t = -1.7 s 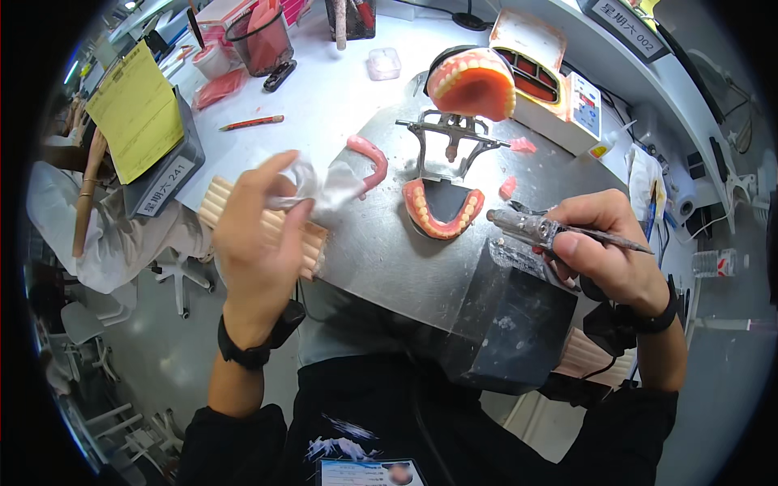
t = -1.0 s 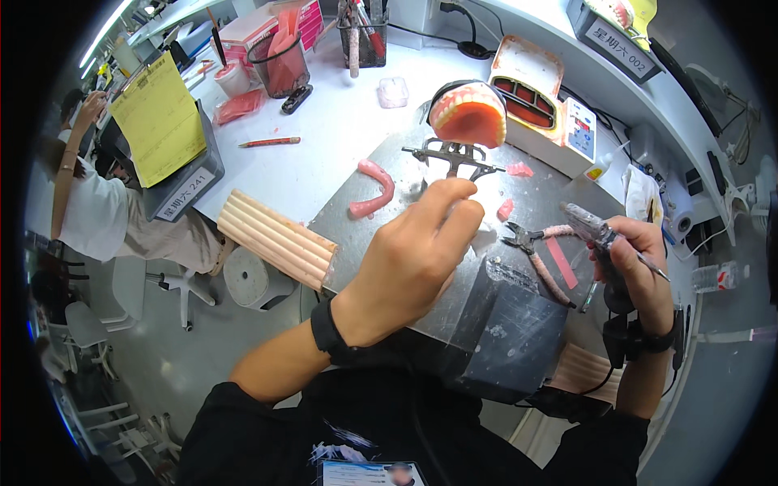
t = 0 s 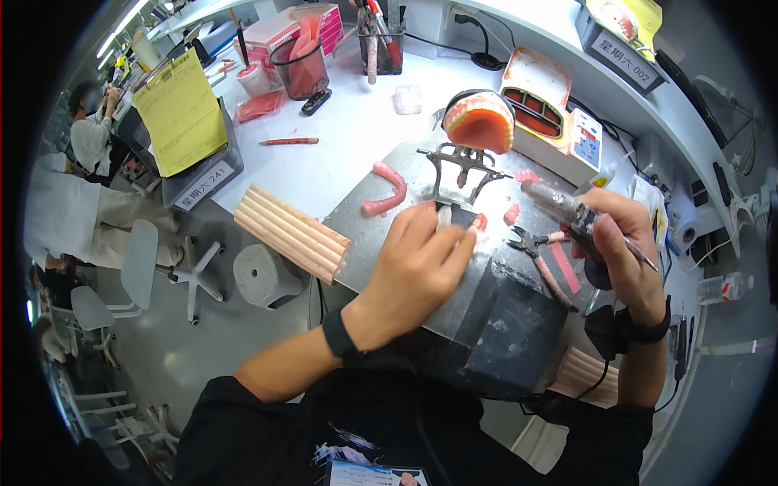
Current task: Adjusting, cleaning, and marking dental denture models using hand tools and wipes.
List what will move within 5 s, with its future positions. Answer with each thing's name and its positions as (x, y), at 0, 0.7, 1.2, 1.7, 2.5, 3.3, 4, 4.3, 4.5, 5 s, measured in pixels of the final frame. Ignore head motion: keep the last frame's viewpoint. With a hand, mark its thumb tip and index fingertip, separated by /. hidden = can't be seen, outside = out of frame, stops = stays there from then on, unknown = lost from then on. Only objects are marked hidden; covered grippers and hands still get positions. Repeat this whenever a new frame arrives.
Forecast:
white tissue: (447, 217) (333, 220) (425, 238) (416, 147) (388, 133) (500, 179) (363, 15) (327, 53) (393, 88) (455, 144)
handheld gas torch: (574, 216) (517, 244) (608, 198) (620, 196) (550, 202) (566, 211) (511, 176) (498, 181) (535, 182) (656, 205)
thin metal wax carver: (630, 245) (585, 244) (662, 223) (667, 226) (607, 225) (619, 231) (582, 185) (565, 183) (596, 192) hidden
left hand: (452, 255)/(466, 228) (327, 245)/(324, 212) (410, 273)/(431, 236) (442, 139)/(450, 79) (426, 129)/(411, 123) (496, 173)/(495, 153) (351, 15)/(360, 13) (316, 43)/(324, 42) (387, 90)/(386, 89) (448, 143)/(441, 135)
right hand: (587, 225)/(565, 220) (521, 272)/(528, 247) (629, 199)/(604, 200) (629, 200)/(610, 191) (549, 226)/(559, 202) (563, 228)/(571, 213) (518, 194)/(526, 178) (500, 196)/(513, 185) (539, 197)/(545, 184) (694, 196)/(668, 180)

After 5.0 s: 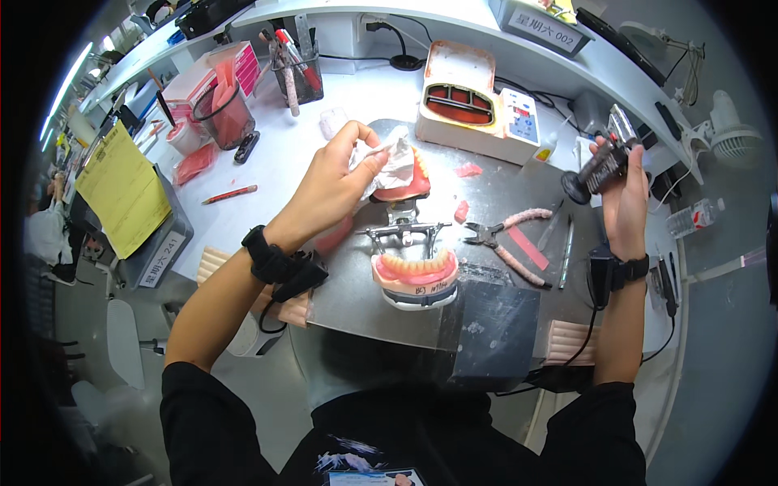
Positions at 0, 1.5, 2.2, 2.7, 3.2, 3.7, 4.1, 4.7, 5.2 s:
white tissue: (389, 160) (267, 198) (409, 257) (404, 248) (413, 273) (390, 253) (164, 221) (445, 278) (302, 136)
handheld gas torch: (604, 164) (534, 260) (600, 168) (576, 153) (573, 156) (607, 156) (526, 281) (591, 159) (587, 164)
thin metal wax carver: hidden (615, 255) hidden hidden hidden hidden (603, 283) (640, 192) (649, 156)
left hand: (381, 162)/(373, 155) (265, 176)/(266, 182) (392, 257)/(387, 250) (406, 264)/(409, 239) (417, 284)/(425, 259) (397, 273)/(388, 249) (144, 242)/(142, 219) (426, 289)/(442, 257) (329, 156)/(300, 95)
right hand: (641, 146)/(610, 136) (566, 261)/(551, 253) (633, 135)/(593, 154) (605, 134)/(581, 128) (600, 135)/(577, 132) (635, 143)/(595, 134) (558, 282)/(534, 283) (629, 146)/(603, 133) (639, 151)/(640, 146)

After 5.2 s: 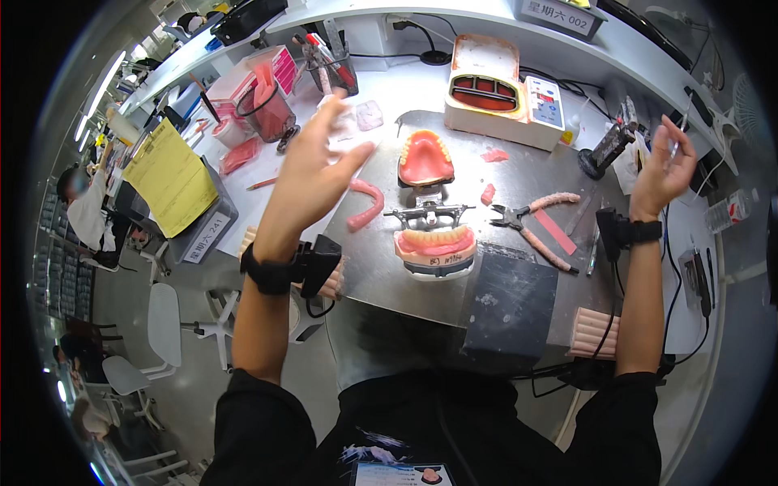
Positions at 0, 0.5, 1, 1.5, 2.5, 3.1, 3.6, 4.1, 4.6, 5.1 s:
thin metal wax carver: (677, 136) (556, 149) (535, 139) (521, 111) hidden (582, 128) (511, 31) (508, 45) (545, 138) (533, 167)
articulator with denture models: (429, 210) (440, 217) (476, 168) (503, 154) (493, 167) (474, 127) (532, 115) (528, 133) (480, 146) (405, 174)
left hand: (360, 141)/(330, 88) (439, 230)/(432, 140) (474, 212)/(487, 99) (494, 200)/(514, 104) (491, 206)/(499, 120) (473, 199)/(443, 61) (489, 176)/(470, 77) (456, 232)/(443, 99) (477, 209)/(457, 71) (370, 201)/(360, 94)
right hand: (666, 130)/(668, 126) (513, 131)/(484, 140) (513, 156)/(488, 128) (540, 95)/(495, 106) (508, 102)/(471, 134) (541, 98)/(502, 109) (588, 140)/(522, 75) (615, 145)/(518, 55) (510, 135)/(478, 111) (584, 120)/(546, 109)

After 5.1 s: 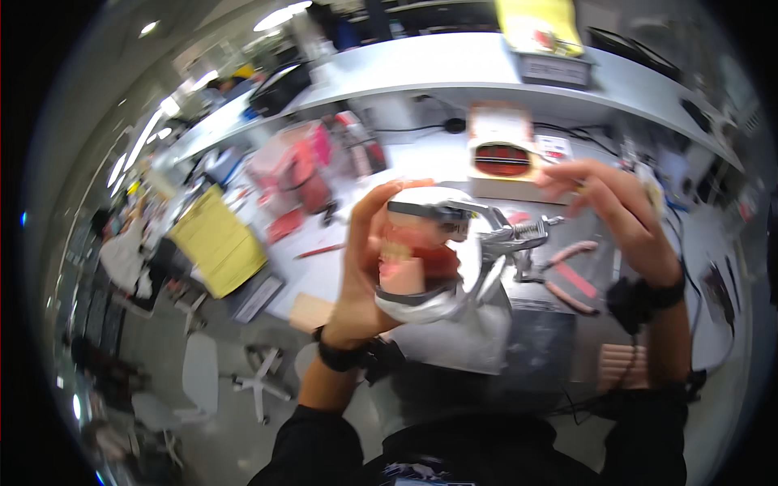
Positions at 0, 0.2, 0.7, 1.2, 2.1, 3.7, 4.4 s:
thin metal wax carver: (551, 225) (549, 233) (544, 249) stops
articulator with denture models: (444, 253) (406, 290) (336, 356) (426, 269) (460, 222) (471, 191) (489, 196)
blue electric wax knife: (654, 214) (654, 214) (654, 214) (654, 214) (671, 187) (529, 195) (519, 203)
right hand: (585, 183)/(554, 177) (564, 257)/(558, 245) (563, 252)/(548, 241) (673, 216)/(675, 218) (673, 217)/(675, 196) (528, 199)/(532, 188) (520, 211)/(526, 198)

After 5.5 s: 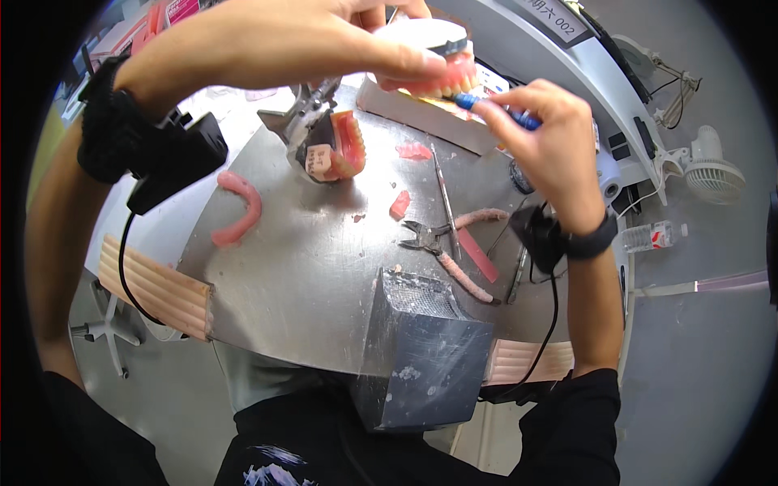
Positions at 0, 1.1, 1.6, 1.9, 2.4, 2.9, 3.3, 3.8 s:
articulator with denture models: (359, 109) (416, 119) (422, 112) (428, 123) (340, 187) (314, 228) (314, 225) (330, 227)
blue electric wax knife: (486, 107) (452, 152) (443, 164) (446, 172) (488, 117) (484, 108) (456, 175) (409, 187)
left hand: (498, 122)/(441, 52) (509, 120)/(480, 51) (500, 128)/(478, 69) (450, 144)/(472, 59) (319, 254)/(360, 131) (323, 319)/(331, 281) (334, 305)/(358, 288) (355, 315)/(382, 292)
right hand: (482, 111)/(494, 106) (456, 154)/(463, 149) (451, 163)/(465, 166) (454, 168)/(470, 175) (493, 124)/(507, 120) (490, 113)/(502, 114) (471, 180)/(477, 168) (429, 196)/(440, 174)

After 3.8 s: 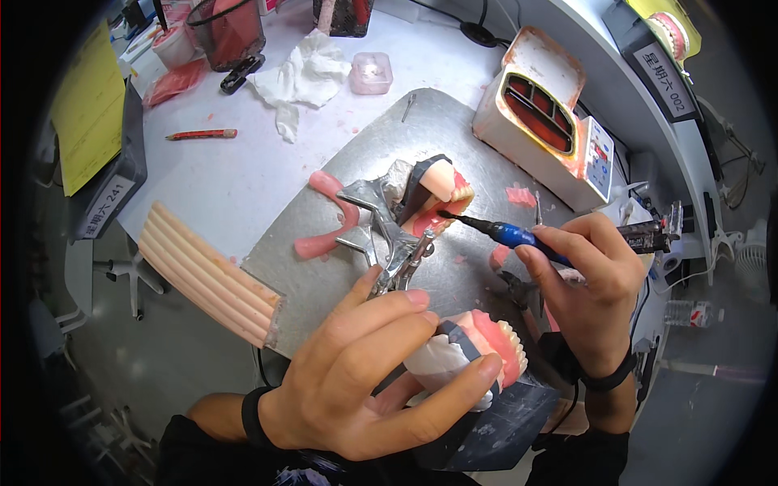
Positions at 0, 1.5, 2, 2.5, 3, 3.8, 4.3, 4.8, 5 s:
articulator with denture models: (425, 273) (431, 264) (216, 176) (169, 199) (238, 181) (237, 225) (209, 233) (180, 242) (160, 248)
blue electric wax knife: (511, 236) (505, 257) (678, 276) hidden hidden hidden hidden hidden hidden
U-shaped pink wax rim: (346, 216) (346, 216) (346, 216) (346, 216) (351, 212) (350, 230) (340, 208) (328, 186) (318, 182)
left hand: (431, 368)/(483, 370) (425, 359)/(452, 341) (100, 222)/(139, 146) (99, 205)/(106, 173) (219, 153)/(227, 111) (247, 237)/(230, 149) (237, 284)/(192, 159) (210, 280)/(151, 168) (190, 282)/(126, 179)
right hand: (528, 250)/(547, 232) (527, 274)/(548, 265) (670, 287)/(679, 275) (647, 239)/(653, 200) (388, 221)/(376, 210) (344, 247)/(366, 206) (371, 237)/(364, 215) (357, 189)/(374, 174) (349, 183)/(361, 169)

